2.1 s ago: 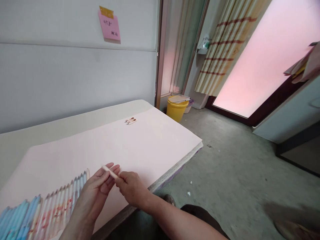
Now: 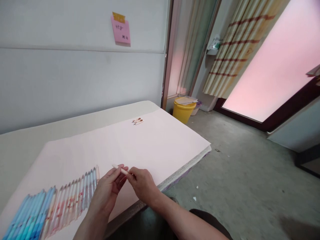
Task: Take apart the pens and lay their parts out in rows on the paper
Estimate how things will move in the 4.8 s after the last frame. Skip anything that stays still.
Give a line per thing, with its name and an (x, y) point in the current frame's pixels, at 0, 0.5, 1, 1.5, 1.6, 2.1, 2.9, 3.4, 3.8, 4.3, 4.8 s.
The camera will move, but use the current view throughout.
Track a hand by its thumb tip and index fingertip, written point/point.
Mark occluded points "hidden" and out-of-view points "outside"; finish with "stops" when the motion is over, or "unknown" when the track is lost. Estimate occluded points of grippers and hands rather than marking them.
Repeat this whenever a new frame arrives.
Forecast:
cream pen with brown end: (124, 172) (123, 173) (121, 173) (121, 172) (122, 172) (126, 168) (134, 160) (129, 166) (128, 167) (126, 168) (133, 173)
left hand: (121, 169)/(123, 166) (121, 168)/(121, 171) (115, 168)/(115, 169) (112, 169)/(111, 170) (112, 169)/(111, 170) (118, 167)/(117, 167) (118, 167)/(117, 165) (125, 169)/(123, 166) (123, 167)/(122, 167) (121, 168)/(119, 168) (126, 170)/(124, 172)
right hand: (128, 173)/(129, 179) (127, 174)/(129, 181) (129, 177)/(128, 179) (132, 178)/(128, 174) (132, 177)/(129, 175) (135, 167)/(132, 171) (144, 154)/(144, 161) (137, 161)/(138, 167) (136, 164)/(137, 170) (133, 167)/(133, 172) (140, 159)/(136, 165)

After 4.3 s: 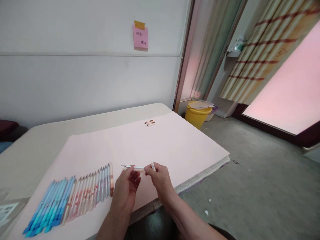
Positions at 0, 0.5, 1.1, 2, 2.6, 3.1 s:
cream pen with brown end: (140, 168) (146, 174) (147, 176) (143, 172) (140, 170) (142, 169)
left hand: (134, 167)/(133, 166) (139, 170)/(137, 171) (149, 173)/(148, 174) (146, 171)/(145, 171) (143, 170)/(142, 170) (141, 168)/(139, 168)
right hand: (147, 168)/(147, 173) (154, 160)/(149, 166) (147, 171)/(147, 172) (147, 174)/(144, 170) (144, 172)/(142, 168) (145, 171)/(144, 165)

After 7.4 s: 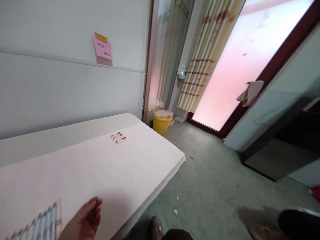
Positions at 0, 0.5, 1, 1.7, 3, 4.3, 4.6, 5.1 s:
cream pen with brown end: (59, 219) (59, 219) (59, 219) (73, 216) (93, 204) (91, 210) stops
left hand: (97, 204)/(96, 198) (97, 212)/(97, 206) unknown

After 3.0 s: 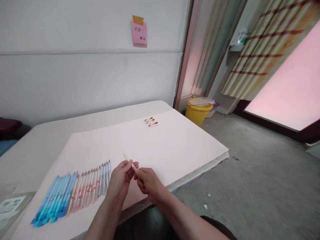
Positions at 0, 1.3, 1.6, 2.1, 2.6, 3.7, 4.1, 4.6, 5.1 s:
left hand: (132, 161)/(133, 163) (129, 162)/(130, 161) (129, 163)/(130, 162) (130, 163)/(130, 163) (133, 163)/(135, 160) (133, 163)/(132, 165) (132, 162)/(134, 161) (131, 162)/(133, 159) (126, 161)/(123, 164)
right hand: (137, 171)/(137, 178) (134, 173)/(135, 183) (134, 174)/(134, 184) (134, 174)/(137, 184) (137, 168)/(136, 178) (136, 172)/(137, 180) (137, 171)/(137, 181) (137, 171)/(137, 181) (135, 175)/(136, 184)

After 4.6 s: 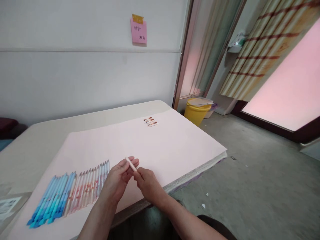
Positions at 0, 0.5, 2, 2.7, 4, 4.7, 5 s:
left hand: (130, 162)/(132, 159) (124, 160)/(122, 164) (118, 162)/(118, 162) (121, 162)/(119, 162) (121, 161)/(120, 163) (123, 162)/(121, 164) (119, 162)/(117, 163)
right hand: (135, 171)/(136, 181) (134, 175)/(135, 183) (140, 174)/(139, 179) stops

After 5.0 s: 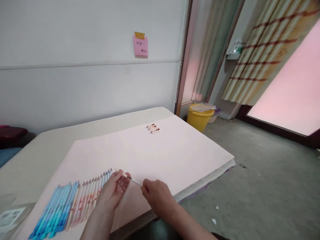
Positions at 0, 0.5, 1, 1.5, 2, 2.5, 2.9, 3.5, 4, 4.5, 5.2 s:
cream pen with brown end: (135, 181) (136, 180) (141, 174) (142, 177) (142, 179) (138, 180) (138, 178) (143, 180) (139, 176) (139, 177) (147, 168)
left hand: (123, 171)/(121, 172) (123, 171)/(123, 172) (133, 173)/(132, 171) (141, 177)/(140, 176) (142, 176)/(140, 178) (131, 173)/(129, 174) (130, 174)/(128, 175) (143, 177)/(142, 177) (141, 175)/(140, 175) (138, 173)/(137, 174) (143, 172)/(143, 171)
right hand: (145, 186)/(146, 190) (145, 184)/(145, 193) (148, 177)/(150, 187) (144, 178)/(150, 187) (144, 179)/(148, 188) (144, 179)/(140, 184) (149, 174)/(145, 175) (143, 174)/(145, 176) (142, 175)/(139, 174) (143, 175)/(142, 174) (152, 165)/(154, 164)

